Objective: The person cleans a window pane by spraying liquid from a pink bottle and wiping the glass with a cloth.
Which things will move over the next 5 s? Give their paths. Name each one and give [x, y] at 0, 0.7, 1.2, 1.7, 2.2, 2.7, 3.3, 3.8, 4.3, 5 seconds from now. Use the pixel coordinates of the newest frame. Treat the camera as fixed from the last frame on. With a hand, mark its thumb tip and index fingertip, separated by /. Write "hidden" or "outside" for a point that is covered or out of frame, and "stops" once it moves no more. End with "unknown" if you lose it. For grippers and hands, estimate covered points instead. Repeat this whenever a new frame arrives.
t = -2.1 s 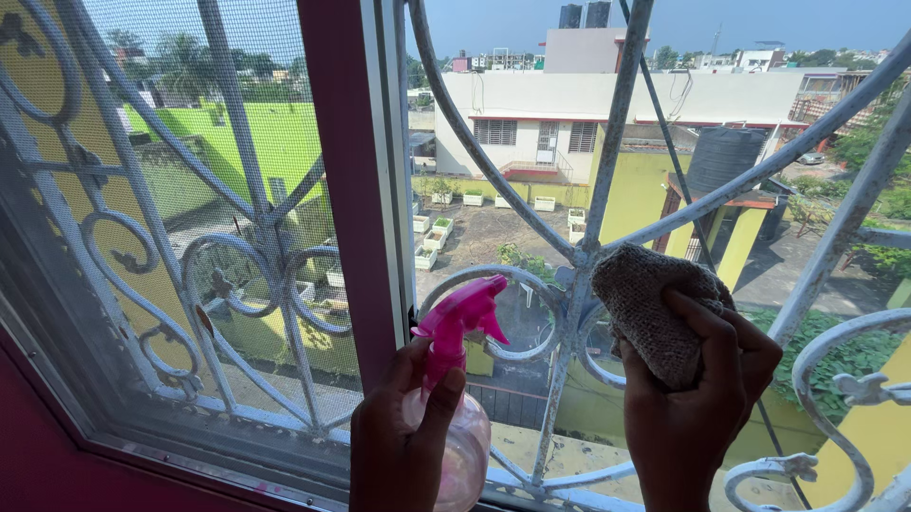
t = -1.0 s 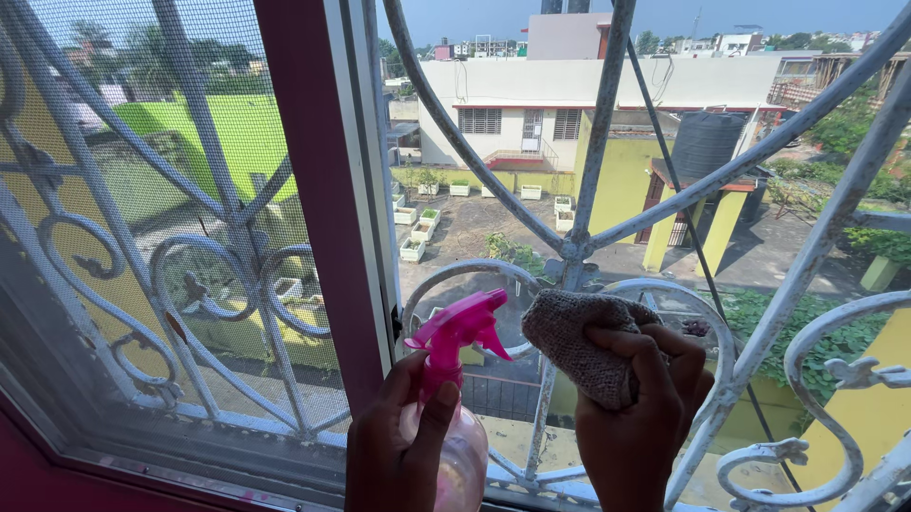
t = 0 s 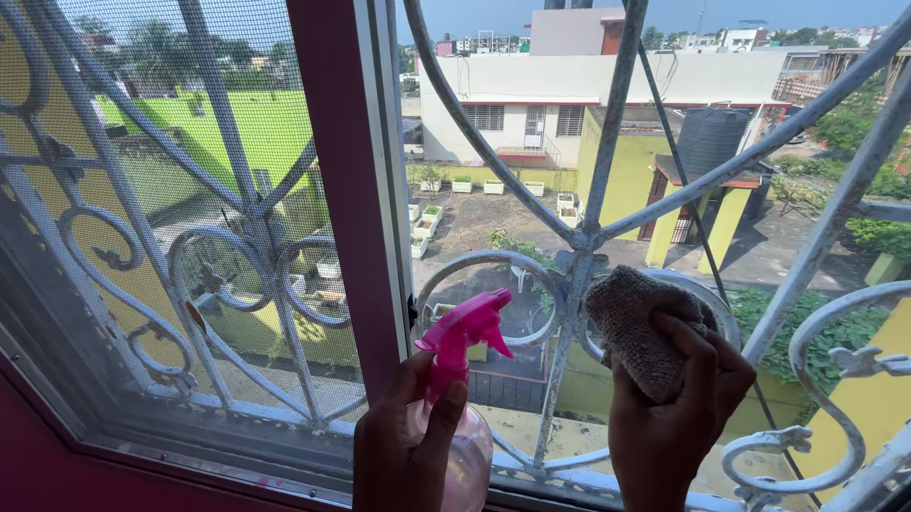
pink spray bottle: [446, 401] [452, 402] [451, 405] [444, 407] [433, 410] [421, 402] [426, 398] [422, 397] [423, 393] [406, 386]
gray-brown cleaning cloth: [645, 327] [619, 340] [594, 351] [584, 356] [644, 333] [629, 330] [585, 337] [572, 343] [545, 350] [648, 299]
left hand: [455, 383]/[447, 357] [462, 383]/[450, 353] [464, 384]/[453, 365] [454, 389]/[441, 358] [447, 394]/[431, 361] [432, 393]/[413, 360] [435, 396]/[415, 355] [432, 392]/[419, 351] [430, 395]/[413, 345] [418, 383]/[399, 336]
right hand: [617, 350]/[660, 321] [594, 365]/[633, 341] [578, 375]/[612, 349] [562, 384]/[601, 347] [599, 355]/[676, 330] [595, 360]/[656, 329] [562, 367]/[608, 332] [552, 390]/[592, 336] [531, 391]/[560, 339] [585, 327]/[699, 293]

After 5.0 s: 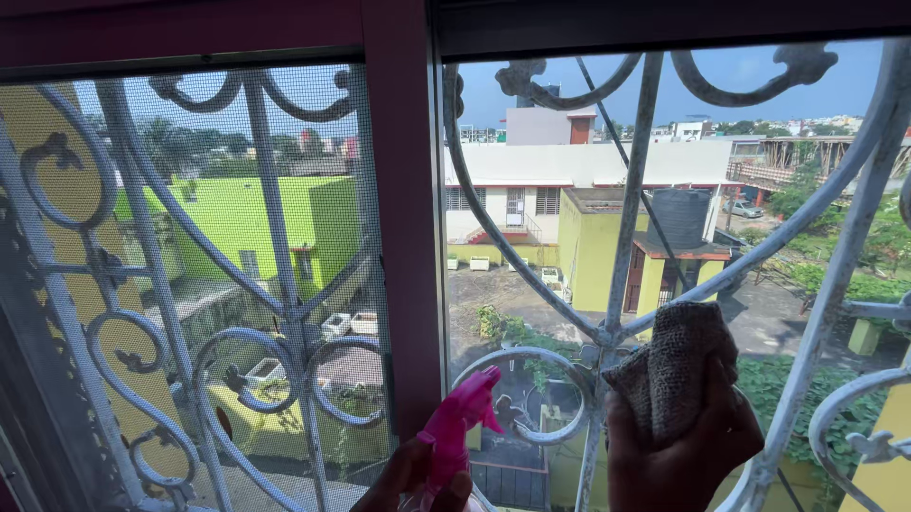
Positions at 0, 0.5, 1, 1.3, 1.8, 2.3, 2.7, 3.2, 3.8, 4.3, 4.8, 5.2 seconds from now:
pink spray bottle: [446, 466] [452, 453] [448, 454] [444, 459] [434, 457] [441, 457] [441, 453] [429, 445] [448, 442] [442, 432] [428, 421] [431, 423]
gray-brown cleaning cloth: [676, 373] [634, 357] [586, 358] [571, 362] [660, 330] [633, 317] [605, 311] [690, 293] [619, 280] [684, 266] [649, 265] [629, 264]
left hand: [458, 462]/[436, 414] [458, 459]/[434, 408] [458, 457]/[435, 420] [453, 460]/[429, 421] [446, 458]/[421, 421] [456, 461]/[431, 417] [455, 456]/[429, 417] [457, 446]/[434, 406] [460, 446]/[441, 401] [464, 428]/[449, 380] [469, 408]/[463, 358] [469, 413]/[468, 359]
right hand: [618, 400]/[723, 366] [584, 406]/[673, 344] [557, 415]/[613, 343] [541, 418]/[592, 346] [613, 368]/[705, 318] [585, 364]/[666, 298] [571, 365]/[628, 293] [637, 336]/[741, 277] [591, 333]/[644, 252] [635, 322]/[727, 243] [615, 319]/[691, 244] [595, 322]/[665, 240]

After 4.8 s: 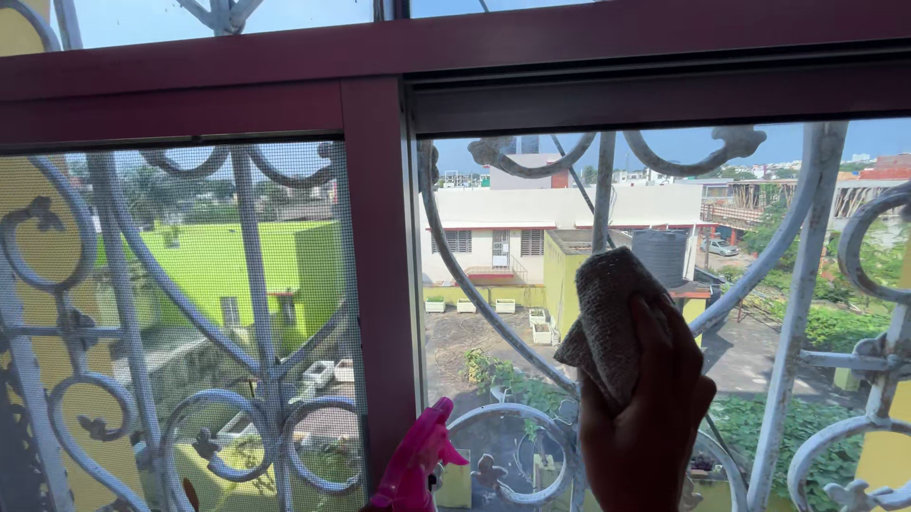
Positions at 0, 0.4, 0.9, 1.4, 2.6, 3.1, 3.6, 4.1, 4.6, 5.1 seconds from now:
pink spray bottle: [407, 478] [410, 479] [416, 465] [425, 425] [425, 375] [411, 339] [409, 344] [412, 368] [411, 379] [409, 390]
gray-brown cleaning cloth: [609, 321] [591, 321] [629, 331] [641, 331] [636, 300] [667, 266] [579, 281] [591, 256] [540, 294] [522, 329]
left hand: [448, 463]/[442, 411] [447, 468]/[447, 412] [435, 475]/[416, 420] [439, 378]/[419, 352] [447, 344]/[437, 317] [439, 337]/[438, 257] [438, 338]/[431, 258] [442, 353]/[429, 270] [435, 364]/[426, 320] [436, 364]/[432, 298]
right hand: [582, 372]/[643, 303] [563, 375]/[621, 299] [601, 390]/[665, 314] [612, 386]/[675, 316] [594, 335]/[663, 275] [609, 292]/[703, 222] [555, 304]/[593, 244] [544, 290]/[600, 220] [533, 324]/[530, 266] [521, 365]/[502, 316]

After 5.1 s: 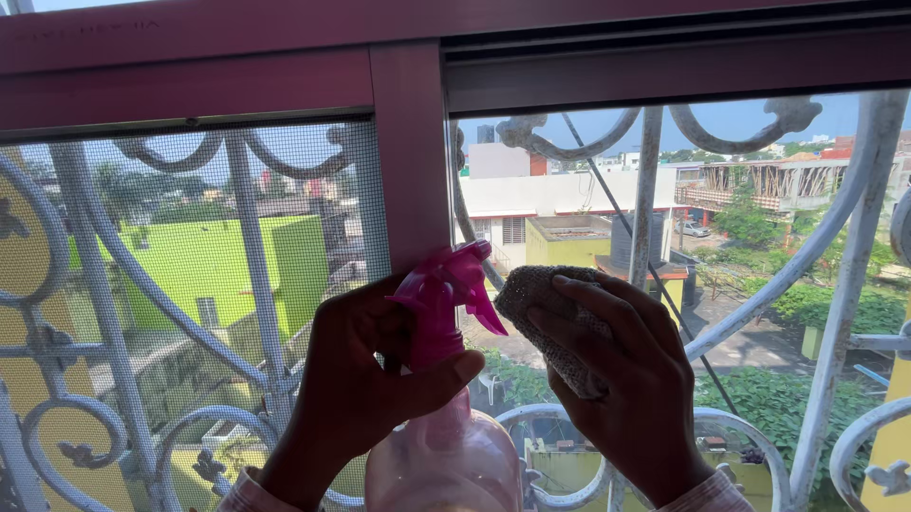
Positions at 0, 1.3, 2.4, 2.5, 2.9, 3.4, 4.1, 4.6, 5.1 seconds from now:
pink spray bottle: [441, 398] [436, 414] [438, 433] [437, 435] [433, 444] [434, 444] [435, 439] [436, 451] [435, 450]
gray-brown cleaning cloth: [558, 323] [548, 307] [533, 379] [531, 380] [540, 370] [533, 384] [528, 412] [538, 392] [545, 364]
left hand: [471, 367]/[457, 293] [471, 388]/[460, 290] [480, 388]/[466, 278] [477, 389]/[466, 280] [477, 399]/[468, 297] [477, 401]/[465, 286] [477, 401]/[470, 295] [465, 402]/[486, 308] [459, 405]/[473, 350]
right hand: [556, 361]/[539, 310] [550, 345]/[543, 293] [527, 403]/[523, 366] [524, 413]/[521, 371] [545, 401]/[538, 353] [533, 416]/[522, 376] [515, 442]/[516, 426] [526, 419]/[525, 392] [526, 403]/[537, 357]

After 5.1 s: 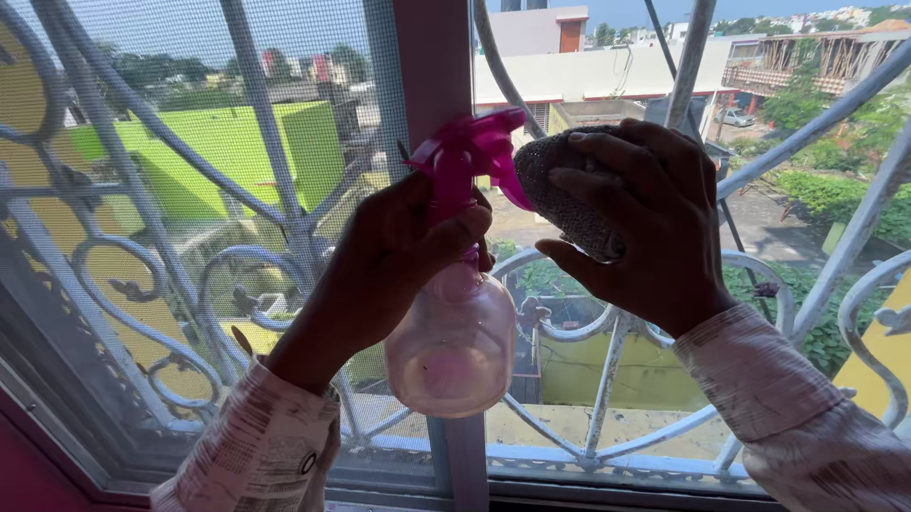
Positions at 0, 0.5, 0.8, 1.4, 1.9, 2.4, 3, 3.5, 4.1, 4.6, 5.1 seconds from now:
pink spray bottle: [453, 270] [452, 283] [454, 280] [497, 309] [480, 310] [447, 322] [435, 331] [433, 329] [434, 327] [446, 329] [444, 320]
gray-brown cleaning cloth: [572, 191] [560, 203] [553, 213] [572, 214] [562, 221] [548, 231] [551, 245] [546, 232] [541, 255] [536, 276] [559, 245]
left hand: [478, 221]/[493, 172] [479, 239]/[478, 221] [476, 241]/[475, 232] [510, 254]/[525, 247] [503, 283]/[504, 282] [458, 282]/[476, 274] [454, 291]/[470, 293] [448, 291]/[469, 275] [442, 293]/[464, 280] [467, 285]/[491, 205] [487, 275]/[501, 252]
right hand: [549, 237]/[564, 180] [553, 236]/[543, 210] [553, 245]/[542, 220] [546, 248]/[555, 223] [546, 253]/[546, 232] [549, 261]/[537, 240] [551, 282]/[539, 253] [542, 275]/[530, 237] [530, 297]/[513, 259] [525, 308]/[505, 282] [557, 276]/[536, 253]

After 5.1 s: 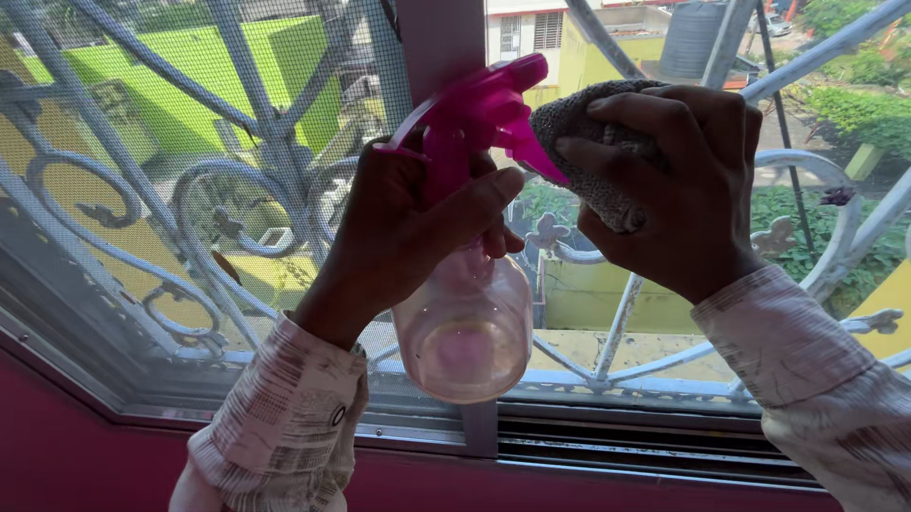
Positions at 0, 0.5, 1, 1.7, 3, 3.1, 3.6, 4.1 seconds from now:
pink spray bottle: [458, 239] [461, 250] [463, 253] [455, 264] [450, 259] [451, 263] [454, 260] [457, 252]
gray-brown cleaning cloth: [598, 149] [580, 179] [567, 219] [562, 211] [553, 243] [561, 232] [580, 203] [576, 214]
left hand: [512, 182]/[528, 154] [496, 197]/[518, 122] [500, 201]/[513, 193] [493, 206]/[503, 196] [483, 197]/[499, 166] [485, 200]/[498, 184] [489, 202]/[513, 149] [495, 198]/[508, 197]
right hand: [592, 189]/[571, 158] [557, 210]/[547, 189] [553, 255]/[532, 234] [546, 241]/[514, 223] [532, 277]/[523, 248] [534, 262]/[557, 221] [545, 245]/[547, 238] [533, 252]/[538, 245]

